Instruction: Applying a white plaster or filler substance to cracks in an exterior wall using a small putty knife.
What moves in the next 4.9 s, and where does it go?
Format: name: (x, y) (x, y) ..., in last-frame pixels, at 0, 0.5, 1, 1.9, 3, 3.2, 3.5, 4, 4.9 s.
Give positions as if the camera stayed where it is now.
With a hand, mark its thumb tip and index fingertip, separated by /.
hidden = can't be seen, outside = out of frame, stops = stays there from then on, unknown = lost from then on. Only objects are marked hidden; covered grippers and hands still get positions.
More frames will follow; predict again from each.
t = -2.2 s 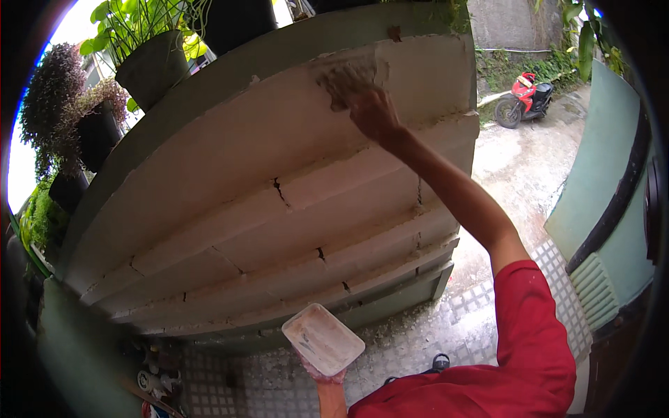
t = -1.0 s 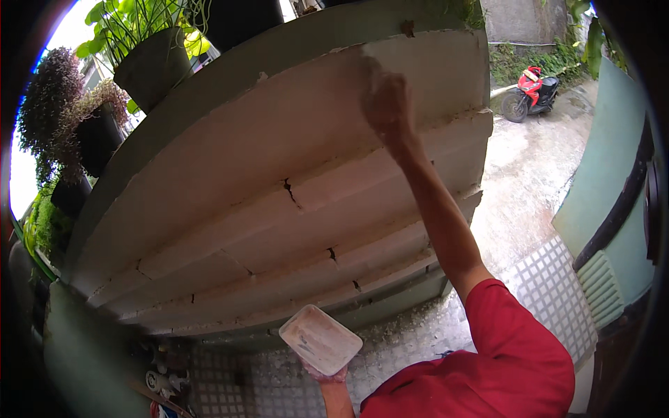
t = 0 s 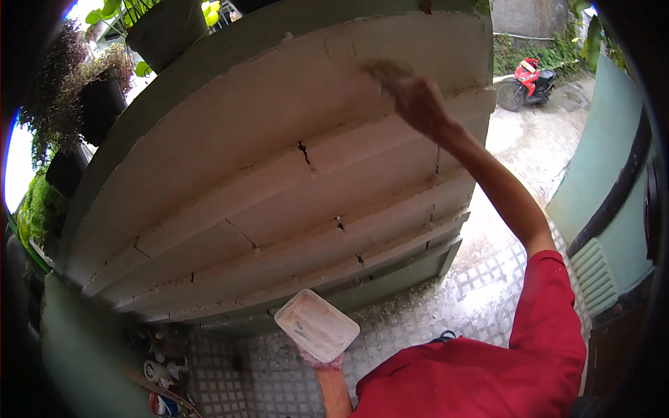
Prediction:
wide putty knife: (387, 75) (437, 106) (403, 86) (407, 88) (455, 44) (421, 34) (348, 61) (411, 29) (416, 36)
white rectangular plastic tub: (317, 326) (317, 318) (324, 319) hidden (320, 337) (317, 340) (315, 333) (315, 338) (339, 328)
right hand: (390, 89)/(374, 74) (446, 94)/(439, 94) (411, 62)/(396, 72) (411, 66)/(398, 68) (450, 44)/(449, 53) (420, 38)/(421, 37) (366, 70)/(366, 69) (415, 48)/(404, 28) (415, 37)/(412, 36)

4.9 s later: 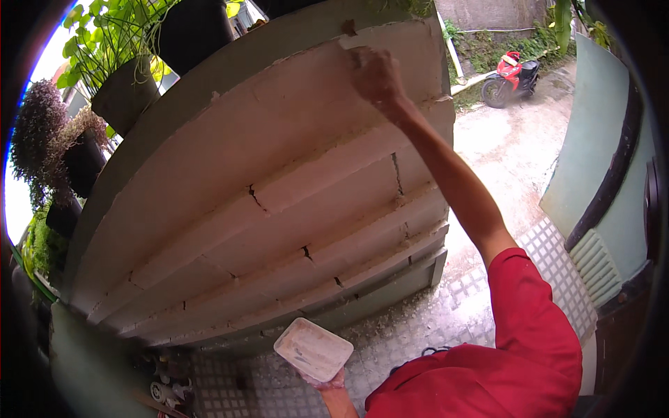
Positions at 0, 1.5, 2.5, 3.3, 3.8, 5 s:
wide putty knife: (355, 59) (370, 82) (310, 108) (280, 130) (252, 117) (330, 79)
white rectangular plastic tub: (313, 350) (317, 355) (281, 358) (274, 345) (275, 354) (256, 369)
left hand: (292, 362)/(296, 341) (292, 367)/(298, 344) (259, 366)/(266, 346) (255, 356)/(259, 337) (254, 364)/(260, 344) (237, 379)/(242, 360)
right hand: (353, 61)/(352, 58) (373, 85)/(375, 87) (320, 124)/(316, 118) (296, 144)/(298, 142) (267, 128)/(264, 122) (327, 94)/(326, 92)

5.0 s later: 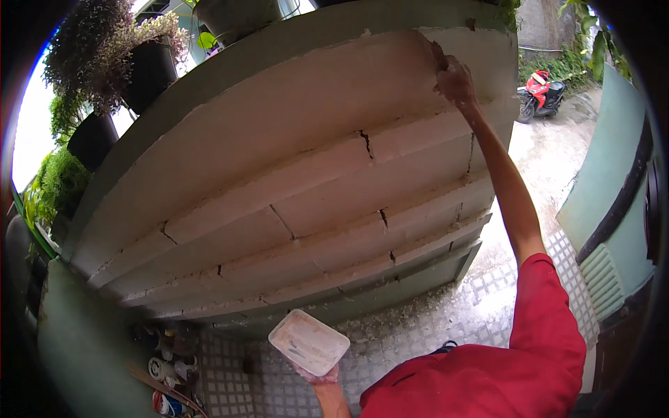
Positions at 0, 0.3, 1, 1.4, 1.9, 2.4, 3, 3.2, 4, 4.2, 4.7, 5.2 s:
wide putty knife: (438, 57) (387, 59) (361, 66) (365, 93) (414, 61) (330, 99) (419, 120) (400, 107) (417, 115) (451, 83) (374, 94) (417, 75)
white rectangular plastic tub: (308, 343) (305, 342) (307, 354) (306, 349) (309, 344) (305, 346) (317, 353) (318, 351) (324, 343) (322, 346) (300, 360) (303, 354)
left hand: (285, 355)/(292, 333) (282, 352)/(288, 331) (284, 366)/(290, 343) (284, 362)/(289, 340) (284, 357)/(292, 334) (283, 356)/(289, 335) (292, 363)/(300, 340) (294, 360)/(301, 338) (300, 351)/(309, 329) (297, 355)/(304, 333) (280, 371)/(285, 348) unknown
right hand: (436, 69)/(430, 68) (393, 78)/(392, 66) (375, 76)/(361, 68) (385, 102)/(386, 106) (418, 80)/(412, 70) (337, 108)/(334, 100) (427, 104)/(412, 108) (409, 86)/(393, 90) (415, 103)/(408, 120) (441, 102)/(445, 100) (368, 111)/(370, 97) (414, 84)/(413, 76)

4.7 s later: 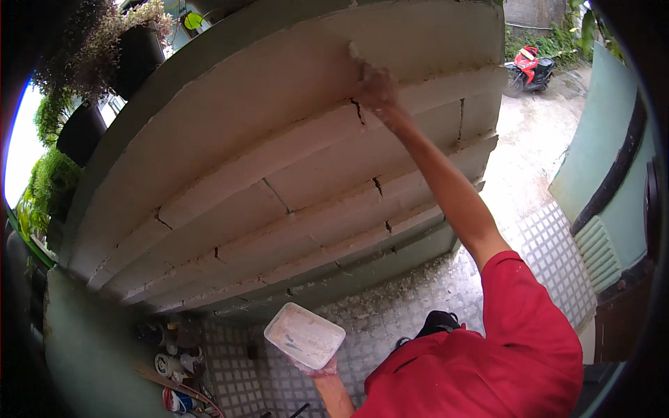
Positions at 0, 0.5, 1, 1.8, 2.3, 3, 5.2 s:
wide putty knife: (360, 65) (402, 45) (296, 100) (374, 78) (424, 55) (307, 79) (312, 68)
white rectangular plastic tub: (304, 336) (306, 330) (308, 323) (331, 304) (357, 294) (321, 302) (274, 332)
right hand: (355, 81)/(356, 68) (399, 53)/(398, 46) (301, 108)/(300, 103) (382, 90)/(376, 88) (421, 51)/(414, 47) (316, 92)/(315, 89) (324, 85)/(323, 77)

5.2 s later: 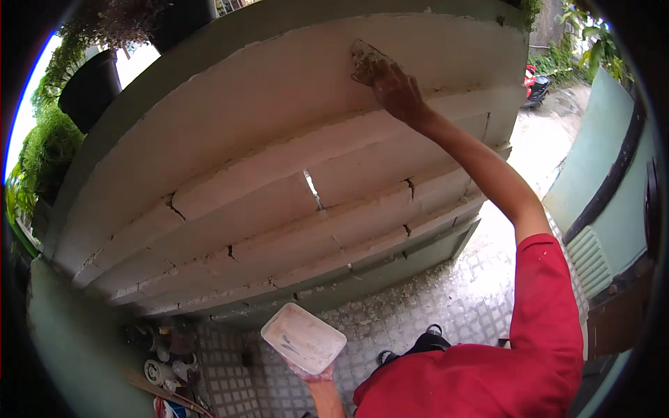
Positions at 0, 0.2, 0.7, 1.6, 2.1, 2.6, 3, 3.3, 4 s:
wide putty knife: (368, 63) (377, 63) (413, 47) (411, 55) (322, 75) (361, 70) (413, 46) (325, 66) (418, 73)
white rectangular plastic tub: (303, 339) (305, 336) (293, 349) (287, 333) (295, 324) (298, 333) (294, 343) (293, 347) (293, 351)
left hand: (280, 352)/(285, 327) (282, 347)/(287, 323) (273, 362)/(274, 341) (266, 345)/(269, 324) (272, 337)/(279, 315) (274, 345)/(279, 322) (272, 356)/(276, 333) (269, 361)/(274, 337) (274, 366)/(274, 340)
right hand: (377, 82)/(377, 74) (388, 81)/(388, 75) (411, 54)/(411, 54) (408, 68)/(414, 70) (337, 88)/(334, 85) (373, 82)/(361, 64) (401, 63)/(403, 69) (329, 87)/(330, 73) (422, 68)/(414, 82)

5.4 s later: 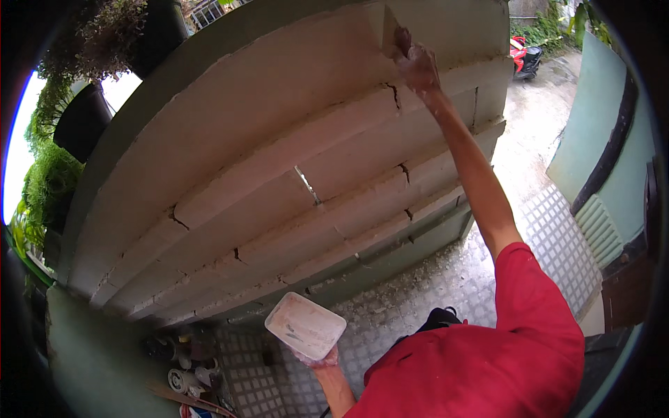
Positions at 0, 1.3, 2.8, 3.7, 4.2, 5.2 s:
wide putty knife: (395, 37) (370, 58) (314, 46) (279, 94) (282, 76) (354, 38)
white rectangular plastic tub: (305, 326) (310, 321) (303, 307) (294, 317) (298, 307) (303, 310)
left hand: (285, 341)/(288, 318) (291, 336)/(292, 313) (283, 323)/(285, 300) (275, 326)/(273, 304) (278, 323)/(280, 300) (285, 326)/(285, 303)
right hand: (390, 43)/(391, 42) (368, 63)/(369, 62) (333, 54)/(320, 50) (288, 100)/(285, 91) (301, 82)/(298, 76) (352, 54)/(352, 56)

